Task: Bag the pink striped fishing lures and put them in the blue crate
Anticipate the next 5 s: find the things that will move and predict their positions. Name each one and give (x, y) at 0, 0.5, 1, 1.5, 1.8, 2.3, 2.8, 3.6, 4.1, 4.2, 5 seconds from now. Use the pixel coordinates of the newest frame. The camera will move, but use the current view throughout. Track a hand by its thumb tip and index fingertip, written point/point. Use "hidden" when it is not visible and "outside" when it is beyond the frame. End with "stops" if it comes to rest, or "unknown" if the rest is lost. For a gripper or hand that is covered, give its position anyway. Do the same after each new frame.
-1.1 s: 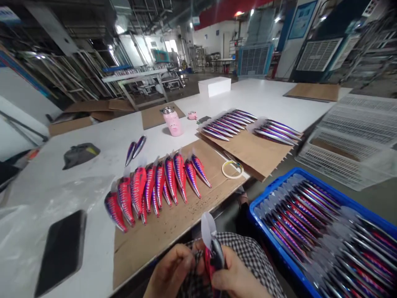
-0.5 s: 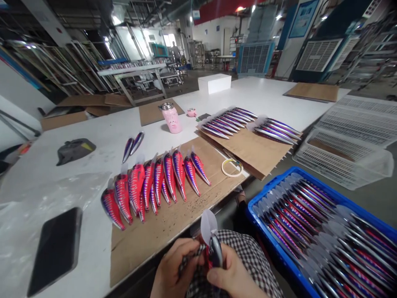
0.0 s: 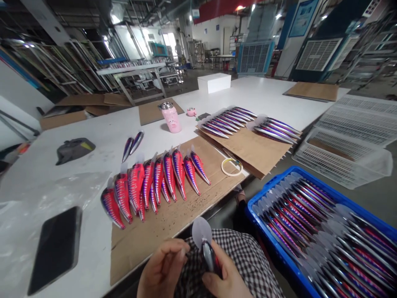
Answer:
left hand: (183, 252)/(181, 251) (189, 247)/(191, 245) (189, 249)/(191, 251) (191, 249)/(192, 249) (192, 246)/(192, 249) (187, 250)/(189, 244) (190, 247)/(188, 242) (189, 248)/(188, 244) (189, 250)/(190, 255) stops
right hand: (200, 278)/(201, 237) (204, 271)/(207, 239) (205, 275)/(205, 240) (207, 278)/(204, 242) (207, 278)/(204, 242) (207, 276)/(203, 240) (207, 279)/(202, 243) (204, 285)/(199, 246) stops

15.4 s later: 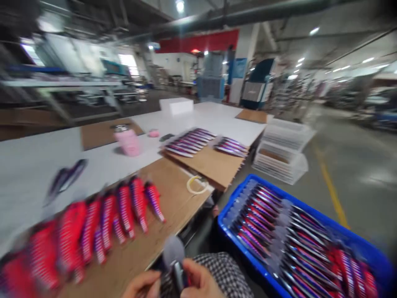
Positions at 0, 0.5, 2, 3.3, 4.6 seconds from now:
pink striped fishing lure: (177, 272) (178, 282) (174, 291) outside (177, 289)
left hand: (160, 281)/(160, 273) (157, 288)/(159, 287) (154, 297)/(154, 291) outside outside/(158, 287)
right hand: outside/(165, 276) outside/(170, 274) outside/(164, 287) outside/(164, 292) outside/(171, 283)

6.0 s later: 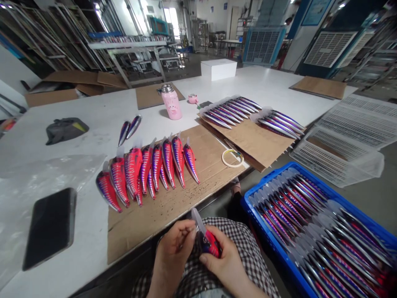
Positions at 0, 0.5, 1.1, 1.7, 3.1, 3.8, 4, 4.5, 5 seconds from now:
left hand: (194, 232)/(194, 226) (196, 241)/(198, 232) (199, 238)/(200, 230) (199, 236)/(201, 229) (198, 238)/(198, 233) (199, 238)/(200, 238) (199, 239)/(202, 242) (198, 237)/(197, 247) (196, 237)/(196, 241)
right hand: (200, 257)/(202, 231) (203, 243)/(201, 243) (205, 239)/(203, 239) (204, 245)/(202, 235) (201, 248)/(200, 237) (203, 247)/(201, 237) (202, 248)/(201, 237) (202, 251)/(200, 240) (200, 252)/(198, 240)

